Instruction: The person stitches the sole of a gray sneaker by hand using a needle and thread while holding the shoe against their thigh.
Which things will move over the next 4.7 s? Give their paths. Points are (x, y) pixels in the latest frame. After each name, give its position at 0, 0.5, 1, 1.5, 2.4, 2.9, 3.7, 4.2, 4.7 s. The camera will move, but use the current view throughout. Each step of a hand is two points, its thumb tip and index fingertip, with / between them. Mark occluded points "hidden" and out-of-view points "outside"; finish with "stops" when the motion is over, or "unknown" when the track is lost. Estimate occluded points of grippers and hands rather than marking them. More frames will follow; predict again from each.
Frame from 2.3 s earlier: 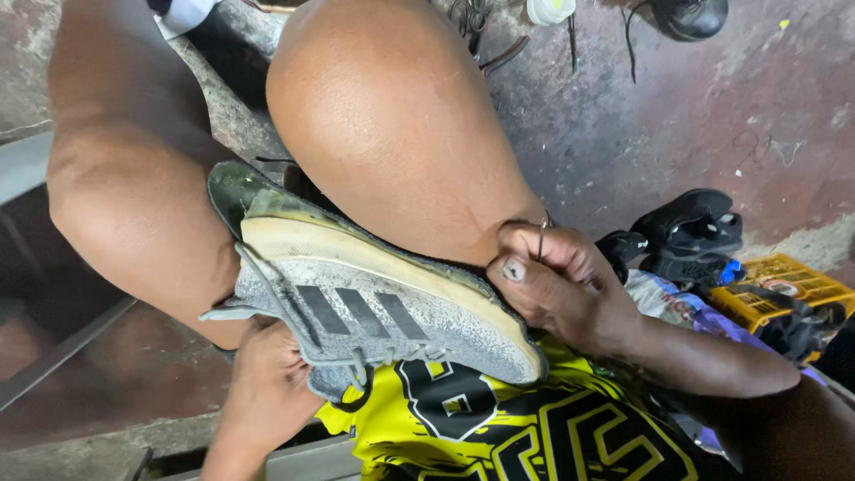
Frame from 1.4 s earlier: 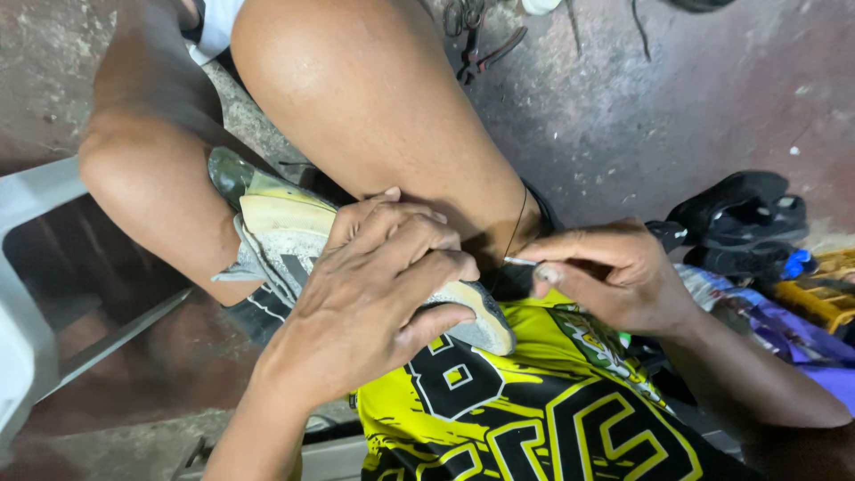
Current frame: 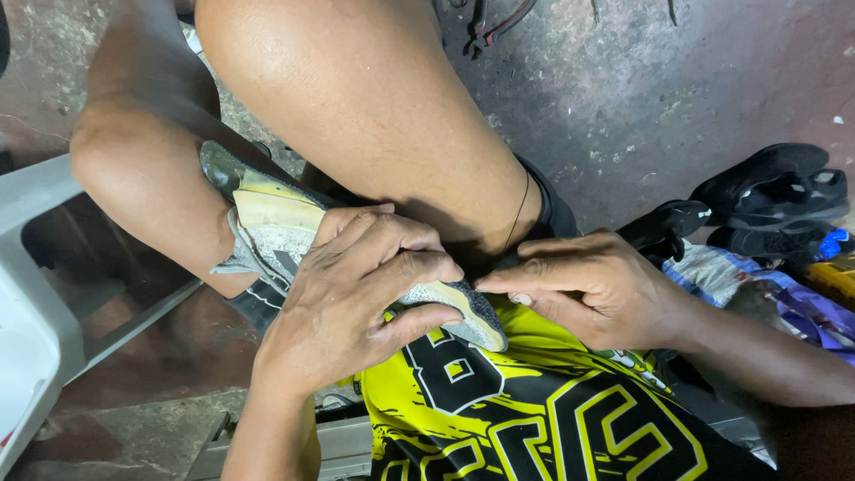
gray sneaker: (305, 254) (304, 248) (295, 256) (360, 272) (353, 256) (350, 251) (352, 258) (382, 255) (397, 250)
stitching awl needle: (514, 283) (481, 275) hidden hidden hidden hidden hidden hidden hidden
left hand: (454, 325)/(446, 272) (459, 313)/(455, 250) (462, 310)/(460, 229) (304, 358)/(261, 309) (441, 315)/(402, 270) (449, 301)/(402, 262) (437, 332)/(392, 288) (286, 337)/(241, 290) (324, 330)/(320, 319)
right hand: (521, 294)/(485, 278) (543, 296)/(492, 269) (540, 291)/(502, 266) (544, 278)/(504, 268) (548, 284)/(500, 260) (560, 299)/(515, 262) (519, 272)/(518, 276) (559, 259)/(551, 245) (563, 259)/(555, 248)

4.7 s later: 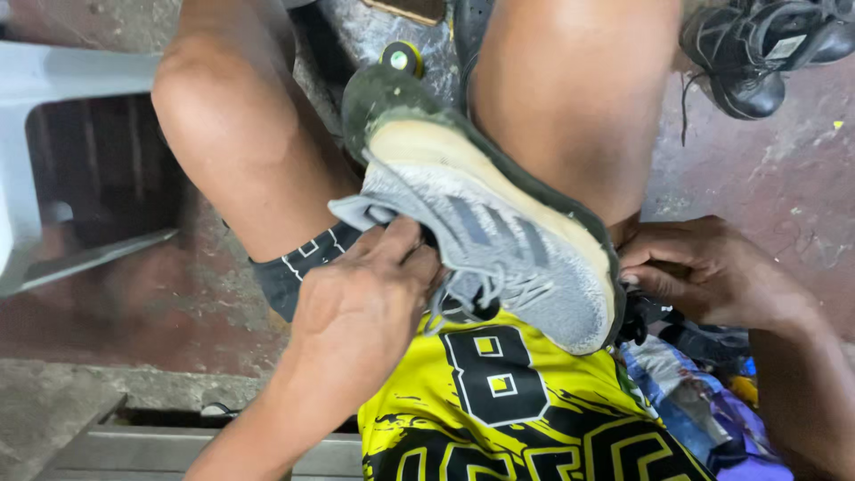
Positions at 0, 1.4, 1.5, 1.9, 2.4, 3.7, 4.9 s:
gray sneaker: (492, 230) (430, 236) (429, 239) (418, 247) (419, 250) (425, 239) (425, 251)
left hand: (421, 283)/(422, 270) (355, 303)/(375, 273) (356, 301)/(370, 285) (382, 302)/(404, 280) (400, 314)/(421, 290) (369, 303)/(357, 297) (408, 321)/(424, 300)
right hand: (626, 277)/(618, 268) (614, 275)/(599, 264) (614, 275)/(599, 264) (614, 278)/(601, 270) (602, 297)/(595, 275) (613, 280)/(608, 254) (596, 302)/(583, 278)

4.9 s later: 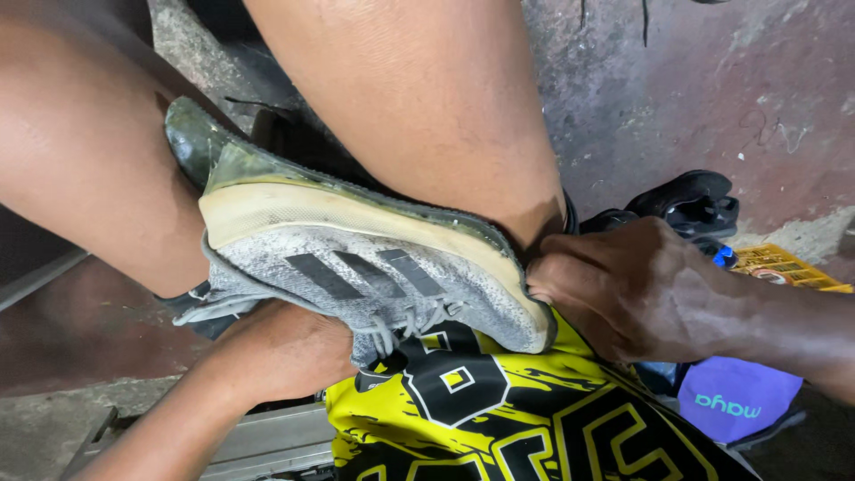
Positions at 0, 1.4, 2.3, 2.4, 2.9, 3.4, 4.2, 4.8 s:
gray sneaker: (371, 261) (370, 252) (369, 250) (367, 251) (362, 252) (349, 257) (369, 254) (372, 251)
stitching awl needle: hidden hidden hidden hidden hidden (587, 237) (587, 261) (563, 254)
black thread: hidden hidden hidden hidden hidden (529, 231) (588, 260) (576, 258)
left hand: (361, 345)/(379, 314) (349, 325)/(371, 300) (355, 312)/(376, 276) (358, 311)/(379, 272) (351, 305)/(371, 270) (269, 344)/(281, 292) (585, 266)/(569, 257) (577, 282)/(573, 271)
right hand: (561, 303)/(543, 279) (555, 281)/(607, 245) (582, 281)/(567, 259) (580, 287)/(567, 265) (574, 295)/(606, 251) (602, 242)/(659, 224) (602, 269)/(619, 239) (586, 259)/(608, 236)

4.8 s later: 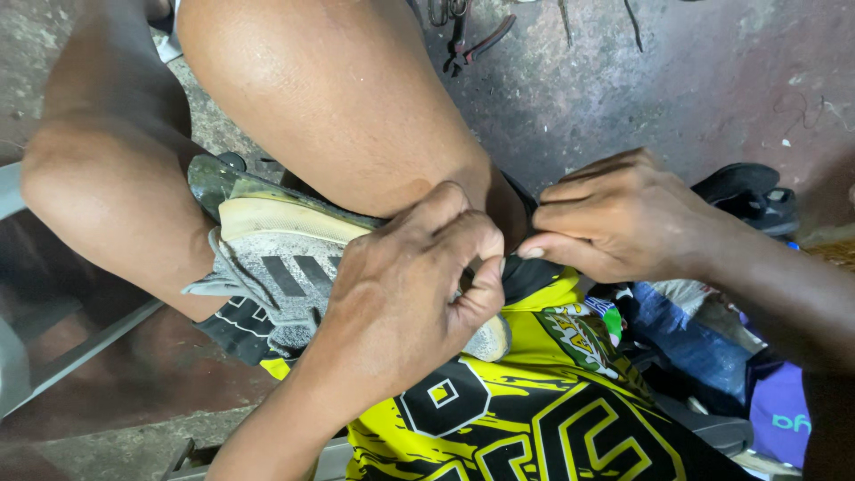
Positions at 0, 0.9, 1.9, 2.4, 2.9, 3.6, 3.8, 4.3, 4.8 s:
gray sneaker: (310, 267) (315, 268) (329, 265) (332, 278) (341, 273) (336, 267) (343, 271) (347, 267) (336, 284)
stitching awl needle: (514, 254) (591, 220) (544, 265) (538, 257) (533, 244) (517, 246) (517, 250) (524, 250) (545, 266)
black thread: (508, 255) (544, 268) (493, 236) (493, 267) (508, 242) (346, 270) (301, 278) (190, 297) (502, 231)
left hand: (491, 276)/(480, 266) (486, 299)/(506, 214) (510, 307)/(497, 153) (236, 314)/(237, 314) (301, 340)/(287, 343) (255, 341)/(210, 394) (45, 343)/(42, 400) (307, 343)/(299, 318) (313, 337)/(315, 326)
right hand: (533, 256)/(557, 232) (568, 260)/(572, 268) (571, 240)/(551, 209) (531, 282)/(487, 227) (497, 288)/(478, 219) (472, 293)/(455, 236) (475, 299)/(460, 242) (482, 297)/(467, 238) (523, 333)/(504, 199)

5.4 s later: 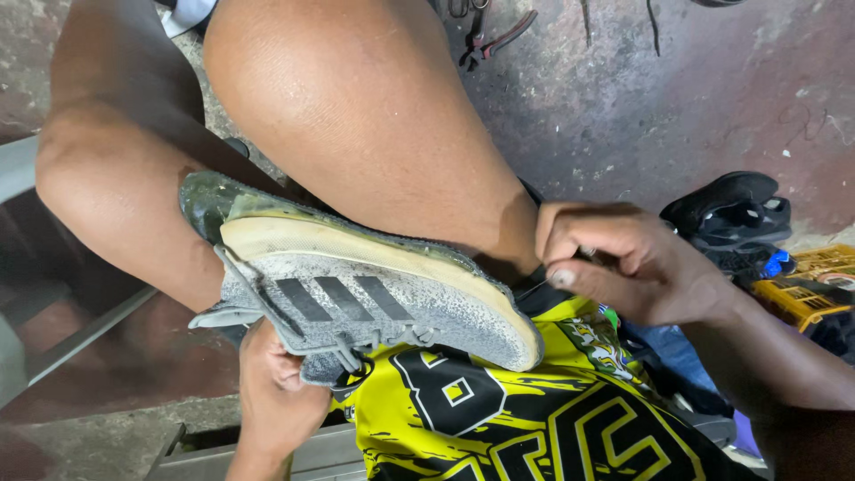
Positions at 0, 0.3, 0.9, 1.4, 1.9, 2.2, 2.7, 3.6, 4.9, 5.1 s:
gray sneaker: (361, 287) (363, 285) (361, 301) (362, 290) (318, 265) (315, 258) (313, 256) (295, 265) (369, 286) (360, 287)
stitching awl needle: (577, 257) (593, 230) (512, 216) (591, 208) (530, 275) (518, 292) (512, 291) (515, 281) hidden hidden
black thread: (524, 278) (566, 257) (519, 193) (517, 232) (528, 215) stops
left hand: (329, 353)/(331, 329) (332, 362)/(334, 311) (313, 351)/(324, 329) (346, 352)/(305, 319) (481, 322)/(476, 260) (481, 322)/(470, 272) (479, 319)/(471, 270) (474, 327)/(468, 254) (348, 359)/(289, 320) (380, 373)/(328, 323)
right hand: (550, 276)/(564, 283) (586, 231)/(577, 257) (486, 239)/(515, 263) (582, 186)/(545, 183) (547, 287)/(524, 271) (544, 291)/(508, 278) (542, 291)/(507, 280) (548, 286)/(507, 270) (564, 279)/(515, 271) (561, 284)/(513, 272)

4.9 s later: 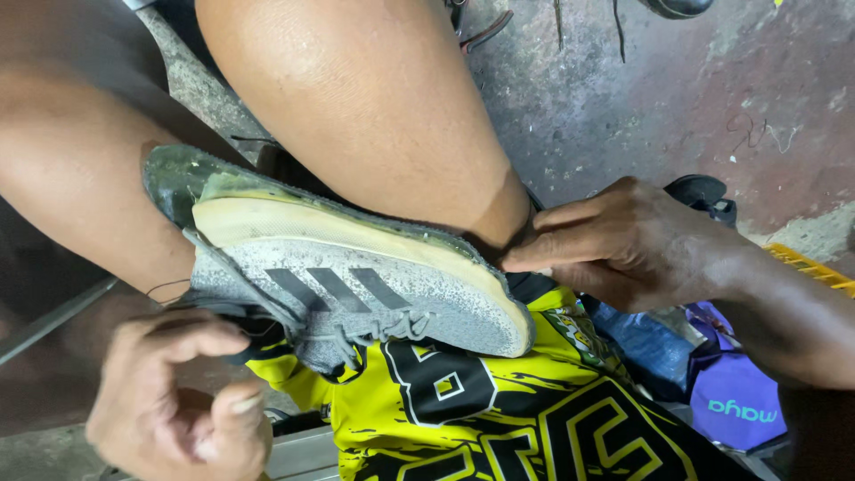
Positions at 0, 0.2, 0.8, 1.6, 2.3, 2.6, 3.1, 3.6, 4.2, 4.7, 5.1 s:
gray sneaker: (354, 274) (346, 274) (347, 254) (341, 251) (366, 257) (399, 234) (354, 272) (358, 268) (353, 265) stops
stitching awl needle: hidden hidden hidden hidden (577, 242) (593, 232) (521, 276) (506, 271) (489, 287) hidden hidden
black thread: (160, 287) (160, 287) (160, 287) (160, 287) (115, 318) (159, 295) (130, 330) (154, 305) (168, 303) stops
left hand: (333, 348)/(270, 304) (365, 364)/(310, 311) (456, 309)/(412, 265) (454, 293)/(420, 257) (263, 343)/(194, 320) (246, 344)/(241, 347) (283, 328)/(277, 319) (320, 345)/(314, 341) (348, 310)/(374, 284) (353, 311)/(382, 286) (348, 311)/(371, 297)
right hand: (553, 271)/(507, 261) (551, 277)/(505, 262) (557, 301)/(503, 261) (518, 280)/(504, 272) (545, 259)/(543, 249) (567, 250)/(552, 239) (536, 273)/(521, 264) (531, 274)/(513, 265) (555, 288)/(504, 280) (525, 300)/(489, 281) (525, 314)/(489, 284)

